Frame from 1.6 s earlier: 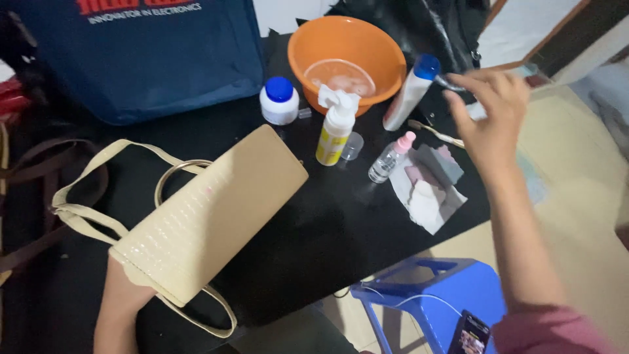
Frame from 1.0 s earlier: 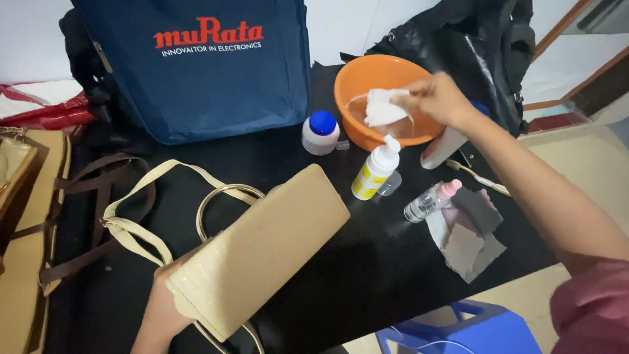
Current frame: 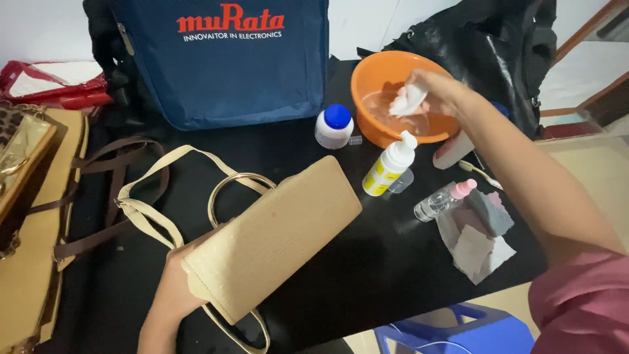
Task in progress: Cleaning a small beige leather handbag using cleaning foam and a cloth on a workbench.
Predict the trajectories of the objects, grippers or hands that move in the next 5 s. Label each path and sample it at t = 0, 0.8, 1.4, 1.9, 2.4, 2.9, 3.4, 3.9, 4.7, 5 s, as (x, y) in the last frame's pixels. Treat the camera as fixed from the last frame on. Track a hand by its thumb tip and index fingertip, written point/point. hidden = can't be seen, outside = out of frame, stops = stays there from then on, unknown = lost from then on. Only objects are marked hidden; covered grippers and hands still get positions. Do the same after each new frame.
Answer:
small beige leather handbag: (272, 239) (272, 238) (272, 238) (272, 238) (272, 239) (274, 239) (277, 235) (279, 235) (282, 225) (277, 222)
small white cleaning cloth: (407, 100) hidden hidden hidden hidden (425, 74) (406, 102) (392, 121) (350, 180) (256, 248)
left hand: (232, 268)/(229, 225) (228, 268)/(224, 229) (229, 266)/(226, 226) (232, 270)/(226, 227) (231, 270)/(226, 228) (235, 274)/(227, 227) (234, 267)/(228, 226) (235, 269)/(232, 226) (231, 269)/(230, 246) (236, 269)/(222, 256)
right hand: (406, 82)/(399, 87) (429, 50)/(436, 66) (421, 51)/(426, 74) (428, 52)/(432, 74) (433, 50)/(444, 70) (418, 53)/(402, 49) (401, 101)/(400, 89) (423, 70)/(415, 43) (351, 177)/(352, 131) (281, 255)/(255, 230)

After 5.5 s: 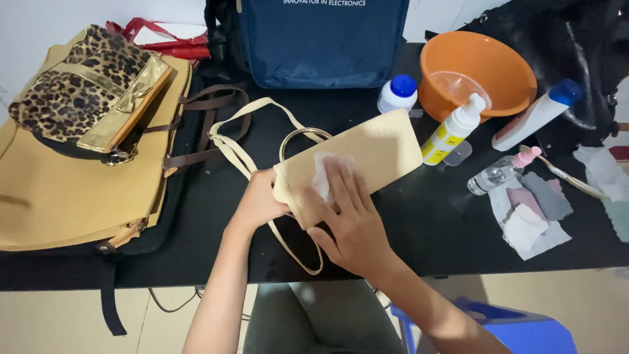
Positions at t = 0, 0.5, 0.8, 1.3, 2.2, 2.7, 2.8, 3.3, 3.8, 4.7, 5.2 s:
small white cleaning cloth: (329, 174) (298, 186) (357, 137) (330, 192) (396, 124) (363, 161) (383, 158) (341, 145) (412, 140) (412, 131) (303, 179)
left hand: (305, 203)/(292, 191) (295, 195)/(287, 188) (305, 199)/(292, 187) (297, 201)/(292, 188) (299, 204)/(292, 191) (293, 203)/(288, 194) (293, 204)/(287, 195) (293, 200)/(284, 196) (294, 203)/(284, 196) (297, 210)/(291, 193) (293, 200)/(285, 190)
right hand: (304, 231)/(301, 185) (282, 251)/(280, 198) (337, 190)/(344, 137) (326, 259)/(315, 198) (379, 183)/(382, 131) (358, 227)/(348, 167) (378, 210)/(370, 158) (327, 215)/(324, 150) (397, 188)/(395, 141) (406, 168)/(405, 128) (286, 254)/(282, 186)

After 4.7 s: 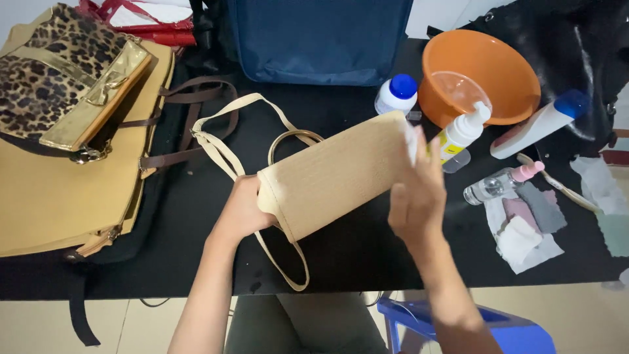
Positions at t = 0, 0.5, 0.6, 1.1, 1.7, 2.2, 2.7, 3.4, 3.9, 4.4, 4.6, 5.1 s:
small white cleaning cloth: (412, 143) (291, 193) (303, 204) (330, 164) (418, 155) (412, 166) (416, 162) (399, 170) (401, 169) (346, 201) (389, 140) (294, 203)
left hand: (284, 216)/(279, 199) (281, 205)/(272, 194) (282, 205)/(273, 194) (285, 204)/(270, 195) (286, 206)/(276, 190) (285, 208)/(277, 187) (281, 201)/(262, 200) (280, 215)/(277, 198) (281, 209)/(272, 205) (277, 207)/(266, 202) (293, 207)/(282, 200) (294, 202)/(292, 193)
right hand: (404, 183)/(405, 138) (270, 278)/(268, 200) (294, 291)/(281, 219) (314, 224)/(310, 166) (408, 199)/(400, 150) (406, 197)/(394, 158) (404, 195)/(400, 156) (374, 213)/(376, 163) (388, 204)/(389, 163) (341, 243)/(330, 203) (368, 187)/(375, 139) (290, 275)/(275, 221)

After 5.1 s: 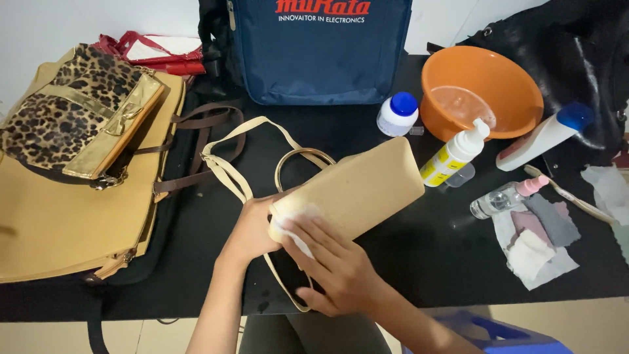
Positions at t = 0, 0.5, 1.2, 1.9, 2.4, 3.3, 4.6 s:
small beige leather handbag: (347, 201) (346, 201) (347, 200) (345, 198) (344, 199) (345, 203) (341, 180)
small white cleaning cloth: (296, 225) (391, 155) (321, 230) (336, 167) (356, 217) (313, 191) (401, 170)
left hand: (299, 222)/(296, 213) (297, 226)/(301, 205) (293, 232)/(304, 189) (297, 224)/(295, 211) (295, 225)/(298, 209) (292, 224)/(296, 203) (285, 226)/(282, 215)
right hand: (293, 297)/(278, 243) (374, 202)/(374, 155) (321, 286)/(306, 240) (325, 220)/(320, 170) (353, 265)/(344, 216) (307, 252)/(296, 196) (389, 217)/(381, 167)

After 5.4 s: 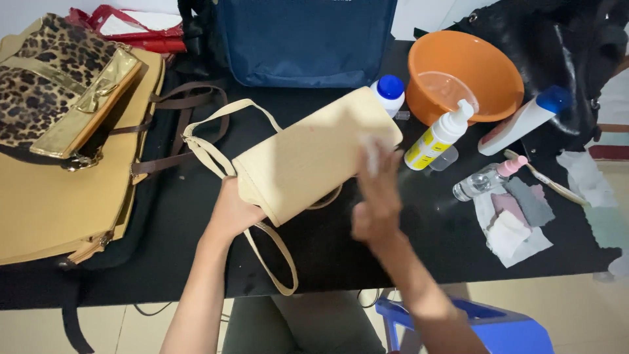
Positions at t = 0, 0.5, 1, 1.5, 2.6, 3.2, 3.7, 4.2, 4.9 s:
small beige leather handbag: (318, 155) (313, 153) (318, 158) (321, 160) (326, 163) (323, 165) (320, 165) (322, 168) (324, 169)
small white cleaning cloth: (372, 152) (298, 194) (362, 141) (265, 198) (297, 214) (332, 165) (298, 203) (319, 125) (306, 129)
left hand: (264, 231)/(261, 222) (257, 246)/(252, 238) (253, 244)/(248, 237) (254, 249)/(249, 242) (265, 244)/(260, 238) (263, 240)/(257, 234) (264, 243)/(258, 237) (261, 235)/(254, 230) (260, 240)/(253, 235)
right hand: (360, 207)/(357, 154) (300, 260)/(282, 210) (355, 193)/(344, 143) (273, 271)/(253, 213) (290, 289)/(285, 220) (318, 217)/(314, 168) (314, 255)/(285, 217) (317, 173)/(305, 132) (281, 202)/(288, 137)

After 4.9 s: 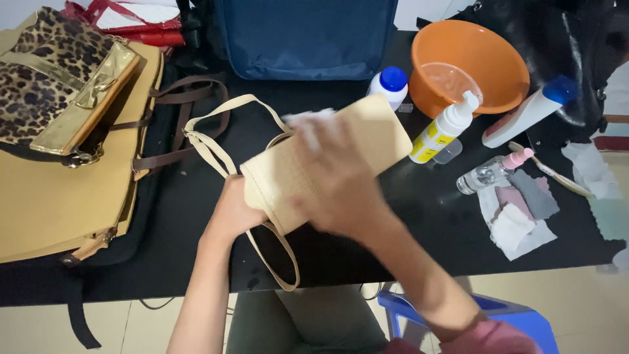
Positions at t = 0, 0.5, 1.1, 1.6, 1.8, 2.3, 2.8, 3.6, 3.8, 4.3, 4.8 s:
small beige leather handbag: (325, 164) (325, 163) (331, 167) (327, 167) (329, 168) (332, 172) (330, 176) (329, 175) (330, 175) (328, 173) (331, 178)
small white cleaning cloth: (308, 124) (279, 153) (289, 214) (271, 150) (287, 179) (283, 197) (378, 122) (326, 190) (406, 143) (303, 199) (412, 157)
left hand: (262, 236)/(254, 231) (260, 235)/(252, 231) (260, 237)/(251, 233) (260, 232)/(251, 229) (263, 231)/(253, 228) (272, 210)/(260, 206) (268, 211)/(258, 208) (268, 211)/(256, 209) (268, 212)/(258, 208) (270, 212)/(253, 208) (266, 214)/(253, 209)
right hand: (283, 199)/(289, 132) (264, 229)/(263, 165) (298, 281)/(279, 233) (241, 220)/(249, 158) (254, 261)/(263, 187) (247, 271)/(261, 199) (362, 168)/(357, 125) (333, 269)/(311, 200) (397, 195)/(386, 145) (295, 286)/(287, 211) (395, 207)/(391, 159)

